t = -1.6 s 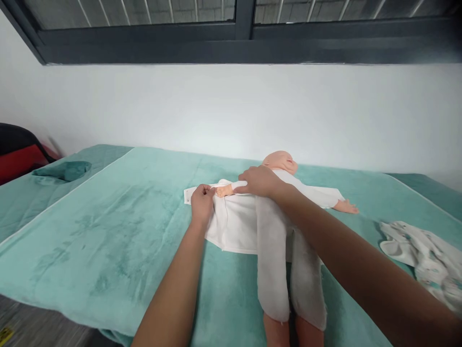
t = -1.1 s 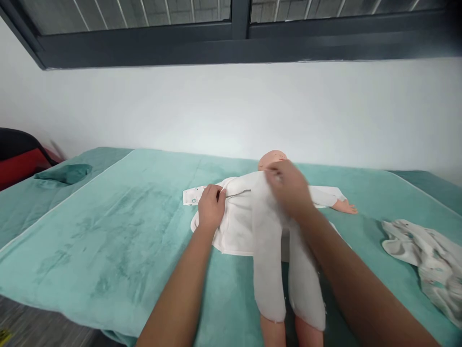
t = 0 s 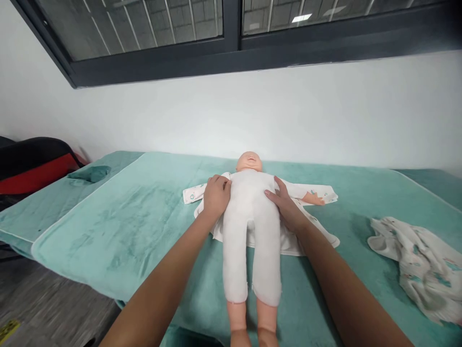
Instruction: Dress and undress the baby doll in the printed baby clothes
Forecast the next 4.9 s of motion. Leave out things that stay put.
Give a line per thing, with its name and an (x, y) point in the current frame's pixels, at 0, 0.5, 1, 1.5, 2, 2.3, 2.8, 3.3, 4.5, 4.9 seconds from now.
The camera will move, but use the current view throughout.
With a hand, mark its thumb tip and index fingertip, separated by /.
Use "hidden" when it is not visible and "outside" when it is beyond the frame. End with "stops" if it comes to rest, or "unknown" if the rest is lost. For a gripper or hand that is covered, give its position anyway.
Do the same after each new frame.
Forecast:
baby doll: (250, 207) (250, 209) (259, 210) (254, 212) (249, 211) (246, 209) (245, 205) (244, 193) (238, 193) (247, 205)
printed baby shirt: (249, 207) (244, 211) (243, 192) (244, 202) (242, 200) (243, 199) (249, 193) (258, 207) (271, 205) (263, 202)
left hand: (227, 182)/(230, 187) (211, 197)/(209, 201) (277, 210)/(278, 218) (218, 240)/(227, 226) (211, 239)/(217, 243) (214, 234)/(222, 228) (237, 207)/(247, 206) (292, 190)/(295, 189) (283, 186)/(283, 179) (273, 171)/(280, 172)
right hand: (266, 190)/(275, 177) (266, 191)/(276, 178) (266, 192)/(276, 178) (267, 190)/(277, 180) (261, 194)/(278, 181) (260, 193)/(277, 180) (268, 193)/(267, 182) (322, 192)/(321, 185) (329, 170)/(310, 174) (288, 196)/(280, 180)

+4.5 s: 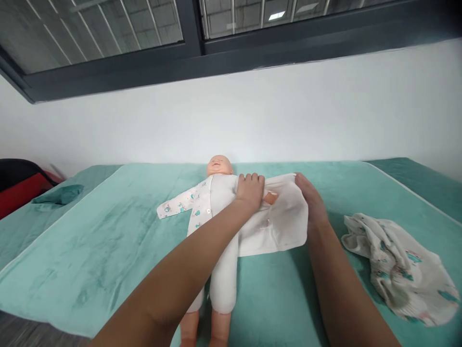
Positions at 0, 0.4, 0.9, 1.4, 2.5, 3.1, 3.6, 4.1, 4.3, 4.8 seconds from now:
baby doll: (219, 202) (225, 217) (219, 225) stops
printed baby shirt: (249, 214) (240, 213) (223, 211) (219, 212) (219, 212) (221, 212) (221, 212) (223, 210) (220, 212) (225, 211)
left hand: (261, 192)/(260, 185) (245, 181)/(252, 181) (212, 215)/(209, 206) (202, 246)/(206, 245) (184, 243)/(190, 237) (181, 215)/(176, 211) (172, 207)/(170, 206) (162, 197)/(162, 198) (159, 198)/(164, 200) (161, 204)/(160, 198)
right hand: (294, 178)/(280, 181) (257, 210)/(250, 192) (244, 209)/(239, 204) (217, 191)/(228, 194) (235, 253)/(238, 259) unknown

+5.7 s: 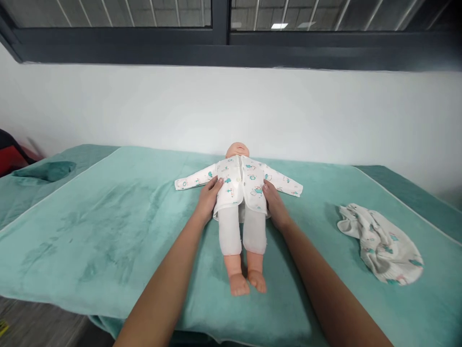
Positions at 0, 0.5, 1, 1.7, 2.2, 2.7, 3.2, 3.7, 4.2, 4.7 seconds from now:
printed baby shirt: (241, 183) (241, 184) (269, 207) stops
printed baby pants: (381, 243) (381, 243) (381, 243) (380, 226) (312, 276) outside (249, 334) hidden hidden outside
left hand: (223, 180)/(223, 177) (219, 182)/(216, 178) (217, 187)/(216, 184) (230, 247)/(221, 223) (235, 245)/(222, 223) (260, 266)/(230, 192) (200, 256)/(191, 239) unknown
right hand: (263, 185)/(260, 179) (265, 188)/(263, 191) (272, 199)/(272, 204) (376, 234)/(378, 222) (332, 257)/(317, 219) unknown

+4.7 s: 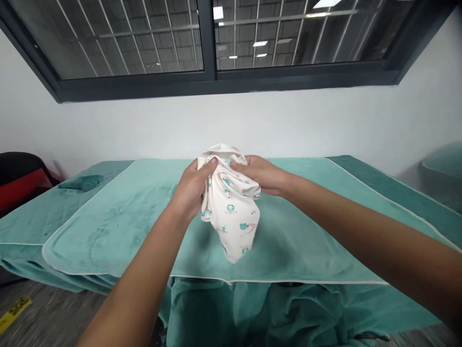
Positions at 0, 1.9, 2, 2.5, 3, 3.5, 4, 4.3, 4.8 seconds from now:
printed baby pants: (231, 200) (247, 243) (247, 242) (246, 219) (249, 204) (248, 197) (244, 191) (242, 192) (242, 195)
left hand: (227, 161)/(227, 158) (259, 220)/(258, 218) (260, 219)/(258, 217) (252, 197)/(252, 195) (246, 183)/(248, 182) (243, 181)/(240, 179) (239, 181)/(235, 184) (233, 173)/(231, 179) (240, 184)/(238, 186)
right hand: (231, 167)/(225, 175) (258, 221)/(253, 221) (259, 220)/(253, 217) (259, 200)/(256, 195) (261, 186)/(259, 183) (251, 180)/(247, 177) (242, 180)/(236, 178) (241, 182)/(234, 185) (236, 179)/(230, 178)

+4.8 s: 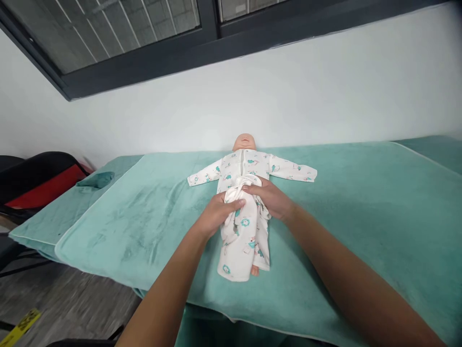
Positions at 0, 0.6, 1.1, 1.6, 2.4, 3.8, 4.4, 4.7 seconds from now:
printed baby pants: (243, 227) (244, 227) (247, 252) (243, 263) (237, 253) (237, 264) (238, 254) (241, 261)
left hand: (245, 198)/(245, 196) (242, 202)/(242, 206) (235, 249)/(235, 249) (222, 264)/(222, 265) (217, 238)/(215, 239) (215, 260)/(216, 237) (226, 271)/(217, 236) (230, 267)/(220, 240)
right hand: (241, 188)/(235, 183) (238, 203)/(232, 198) (242, 225)/(241, 228) unknown

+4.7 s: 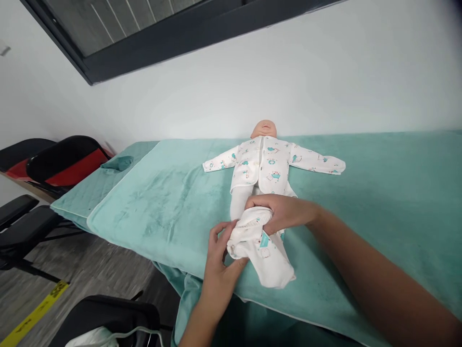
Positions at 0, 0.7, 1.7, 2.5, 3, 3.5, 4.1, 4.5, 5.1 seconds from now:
printed baby pants: (258, 246) (252, 247) (255, 248) (255, 252) (259, 259) (264, 272) (260, 272) (249, 261) (245, 249)
left hand: (247, 250)/(237, 224) (232, 240)/(228, 227) (239, 226)/(240, 220) (243, 236)/(246, 222) (240, 250)/(238, 232) (268, 280)/(257, 257) (249, 273)/(244, 273) (230, 256)/(229, 251) (237, 239)/(233, 224)
right hand: (257, 236)/(247, 220) (249, 232)/(246, 219) (254, 241)/(247, 231) (259, 249)/(251, 238) (259, 244)/(249, 235) (269, 245)/(249, 241) (255, 254)/(246, 252) (243, 240)/(248, 241) (237, 227)/(245, 226)

